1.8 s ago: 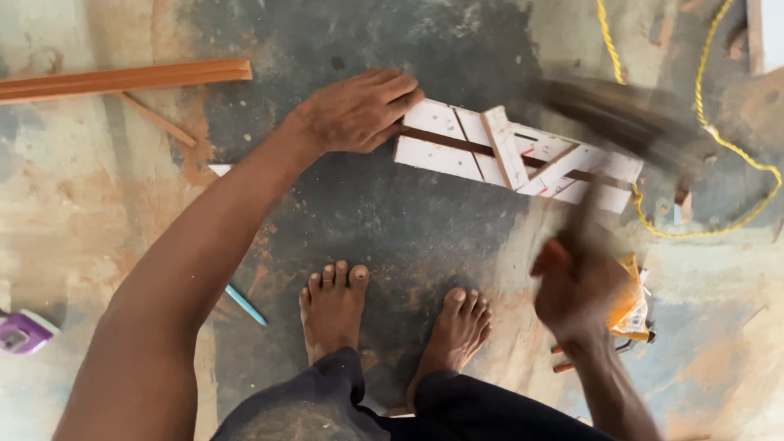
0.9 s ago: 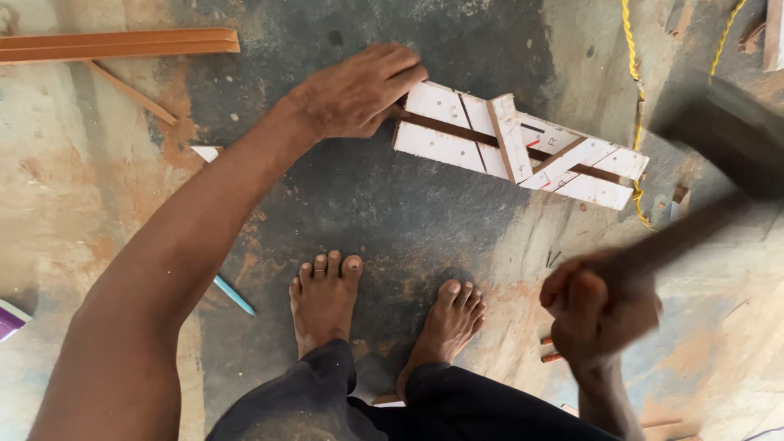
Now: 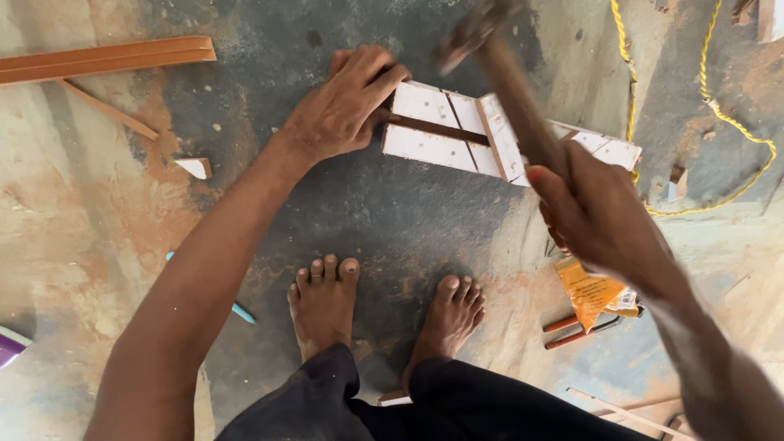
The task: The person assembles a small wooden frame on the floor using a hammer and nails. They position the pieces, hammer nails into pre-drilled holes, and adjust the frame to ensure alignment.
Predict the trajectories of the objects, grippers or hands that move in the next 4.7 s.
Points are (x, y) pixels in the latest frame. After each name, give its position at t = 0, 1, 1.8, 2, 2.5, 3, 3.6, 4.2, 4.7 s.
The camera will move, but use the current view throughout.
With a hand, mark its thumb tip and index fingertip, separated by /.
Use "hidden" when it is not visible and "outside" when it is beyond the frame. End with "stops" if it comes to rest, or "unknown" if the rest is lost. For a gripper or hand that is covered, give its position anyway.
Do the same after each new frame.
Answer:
ball-peen hammer with wooden handle: (514, 98) (483, 168) (505, 152) (493, 196) (433, 254) (450, 272) stops
white wooden frame with diagonal braces: (508, 142) (508, 148) (508, 146) (511, 145) (539, 148) (536, 148) (513, 136) (503, 121) (503, 121)
small metal nail: (549, 249) (549, 249) (549, 249) (549, 249) (549, 249) (549, 249) (549, 249) (549, 250) (496, 250)
left hand: (381, 116)/(404, 78) (390, 107)/(407, 71) (389, 105)/(408, 65) (391, 104)/(410, 61) (402, 90)/(433, 73) (421, 143)/(416, 104) (429, 141)/(401, 99) (448, 178)/(440, 158) (514, 263)/(515, 252)
right hand: (543, 183)/(552, 198) (502, 224)/(508, 236) (491, 218)/(505, 224) (485, 254)/(489, 256) (440, 304)/(463, 288) (592, 224)/(634, 198) (543, 181)/(611, 177) (576, 257)/(584, 258) (526, 270)/(533, 266)

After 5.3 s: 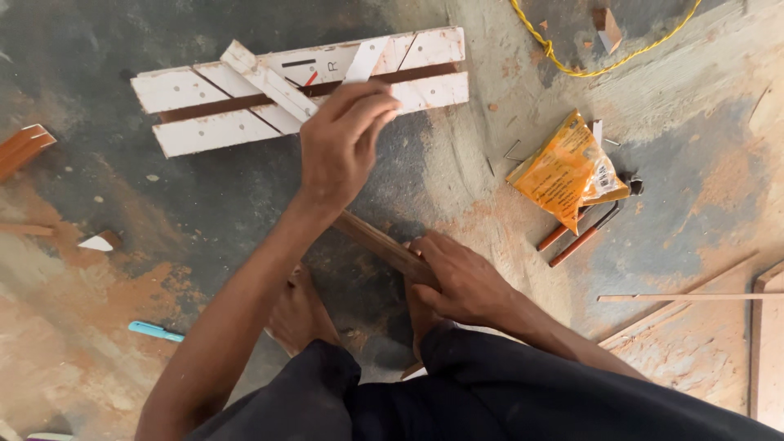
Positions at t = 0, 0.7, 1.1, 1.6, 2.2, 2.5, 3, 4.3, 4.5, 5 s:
ball-peen hammer with wooden handle: (368, 236) (526, 213) (513, 163) (503, 189) (500, 174) (486, 161) (453, 149) (455, 140) (574, 267) (609, 286)
white wooden frame with diagonal braces: (309, 91) (309, 91) (309, 91) (309, 91) (291, 112) (257, 122) (252, 119) (238, 132) (233, 129) (231, 130)
left hand: (397, 106)/(398, 100) (397, 92)/(399, 91) (395, 91)/(397, 93) (397, 95)/(397, 95) (337, 140)/(304, 60) (317, 152)/(267, 74) (327, 128)/(301, 95) (320, 130)/(304, 107) (316, 127)/(301, 103) (321, 134)/(308, 104)
right hand: (416, 287)/(411, 246) (503, 263)/(524, 248) (499, 218)/(518, 212) (479, 216)/(502, 201) (492, 219)/(507, 223) (478, 213)/(493, 218) (454, 204)/(473, 204) (442, 191)/(450, 190) (451, 243)/(459, 223) (534, 257)/(525, 231)

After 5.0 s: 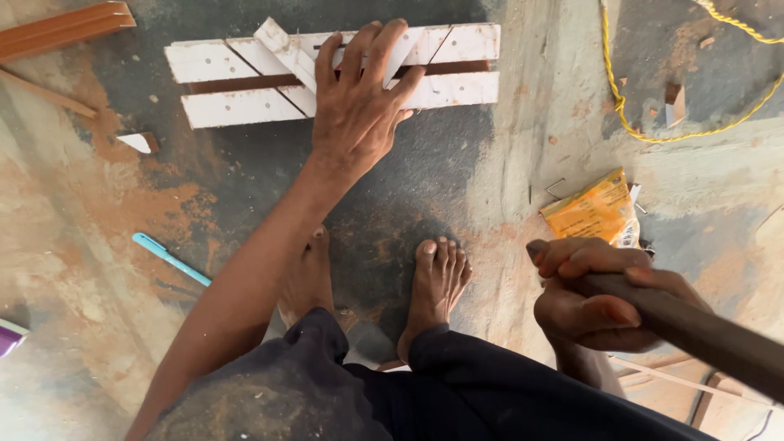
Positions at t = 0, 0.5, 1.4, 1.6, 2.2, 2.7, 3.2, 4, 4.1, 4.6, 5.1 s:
ball-peen hammer with wooden handle: (710, 337) (493, 106) (508, 104) (748, 237) (541, 179) (496, 133) (536, 145) (530, 194) (530, 194) (530, 194) (504, 186)
white wooden frame with diagonal braces: (339, 75) (335, 73) (342, 76) (340, 78) (342, 69) (340, 74) (339, 72) (327, 62) (331, 63) (362, 63) (362, 63)
small metal nail: hidden hidden hidden hidden hidden hidden hidden (535, 186) (535, 186) (511, 192) (510, 28)
left hand: (408, 111)/(413, 78) (403, 107)/(413, 76) (408, 110)/(416, 80) (406, 109)/(417, 81) (407, 111)/(416, 85) (404, 111)/(416, 84) (408, 109)/(415, 81) (408, 105)/(419, 74) (419, 105)/(426, 73) (517, 190)/(516, 174) (519, 29)/(531, 1)
right hand: (624, 291)/(608, 266) (512, 176)/(537, 175) (527, 174)/(556, 169) (588, 232)/(609, 219) (490, 209)/(509, 204) (496, 199)/(512, 201) (496, 195)/(519, 192) (568, 200)/(567, 197) (560, 190)/(558, 186) (524, 188)/(528, 190) (491, 245)/(509, 226)

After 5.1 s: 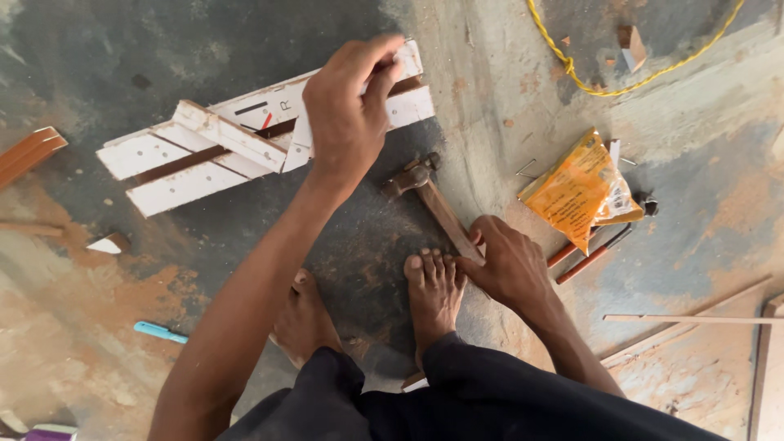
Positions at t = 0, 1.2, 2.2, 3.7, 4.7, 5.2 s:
ball-peen hammer with wooden handle: (441, 214) (475, 98) (537, 101) (749, 201) (629, 251) (473, 134)
white wooden frame with diagonal braces: (276, 130) (276, 130) (266, 113) (264, 122) stops
left hand: (396, 66)/(394, 38) (408, 42)/(392, 47) (393, 75)/(393, 29) (370, 64)/(382, 38) (373, 125)/(349, 34) (372, 126)/(345, 27)
right hand: (460, 262)/(474, 237) (480, 174)/(505, 177) (515, 186)/(535, 197) (580, 190)/(580, 181) (508, 204)/(520, 184) (480, 175)/(486, 180)

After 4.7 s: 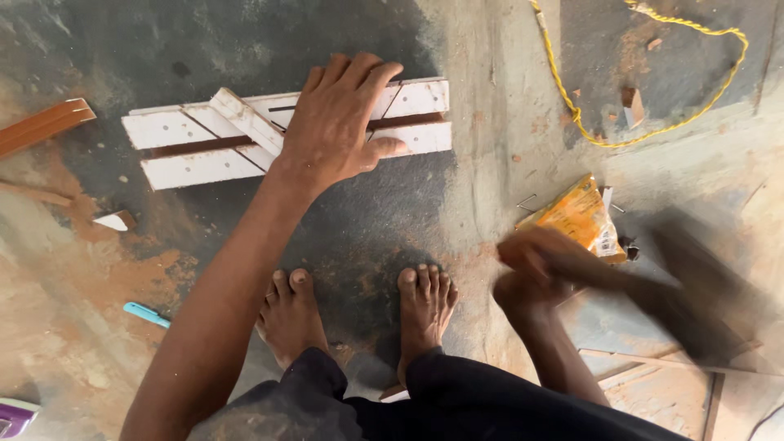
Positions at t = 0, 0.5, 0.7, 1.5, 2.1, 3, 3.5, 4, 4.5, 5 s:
ball-peen hammer with wooden handle: (631, 288) (492, 171) (564, 184) (489, 202) (488, 200) (487, 205) (487, 201) (486, 199) (485, 204) (511, 222)
white wooden frame with diagonal braces: (294, 134) (294, 135) (292, 142) (298, 134) (302, 132) (340, 124) (330, 134) (328, 132) (367, 135) (374, 118)
left hand: (396, 152)/(389, 71) (395, 153)/(386, 65) (393, 153)/(382, 65) (297, 189)/(292, 97) (310, 177)/(272, 102) (348, 187)/(318, 151) (290, 233)/(220, 168) (258, 188)/(237, 164) (346, 208)/(328, 187) (340, 144)/(420, 121)
right hand: (518, 238)/(529, 222) (489, 209)/(492, 214) (506, 210)/(512, 208) (492, 224)/(475, 244) (485, 224)/(470, 241) (492, 221)/(469, 235) (492, 217)/(470, 232) (490, 215)/(469, 231) (488, 216)/(472, 233) (514, 235)/(502, 251)

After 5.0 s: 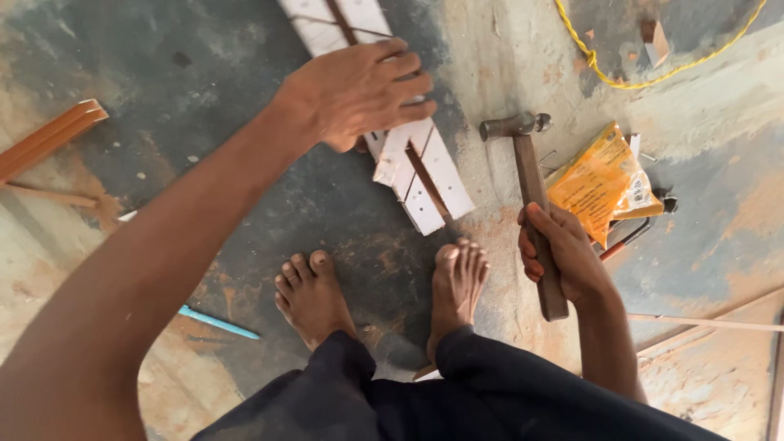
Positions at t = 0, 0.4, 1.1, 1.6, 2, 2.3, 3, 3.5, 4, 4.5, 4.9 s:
ball-peen hammer with wooden handle: (533, 194) (576, 128) (539, 178) (559, 178) (506, 181) (514, 173) (518, 195) (525, 185) (635, 139) (506, 167) (522, 133)
white wooden frame with diagonal braces: (380, 98) (340, 132) (355, 141) (352, 145) (354, 148) (345, 147) (352, 128) (320, 118) (363, 115) (400, 103) (384, 108)
left hand: (348, 130)/(427, 96) (378, 159)/(330, 99) (378, 164)/(337, 102) (374, 166)/(337, 105) (373, 170)/(338, 109) (369, 190)/(342, 105) (305, 124)/(374, 140) (382, 156)/(306, 83) (412, 150)/(330, 69) (409, 138)/(370, 73) (391, 142)/(364, 80)
right hand: (538, 207)/(526, 225) (559, 168)/(557, 182) (537, 191)/(537, 177) (557, 213)/(564, 195) (527, 202)/(534, 202) (524, 196)/(521, 213) (523, 209)/(514, 230) (531, 199)/(520, 221) (644, 194)/(641, 203) (487, 180)/(489, 193) (503, 166)/(493, 184)

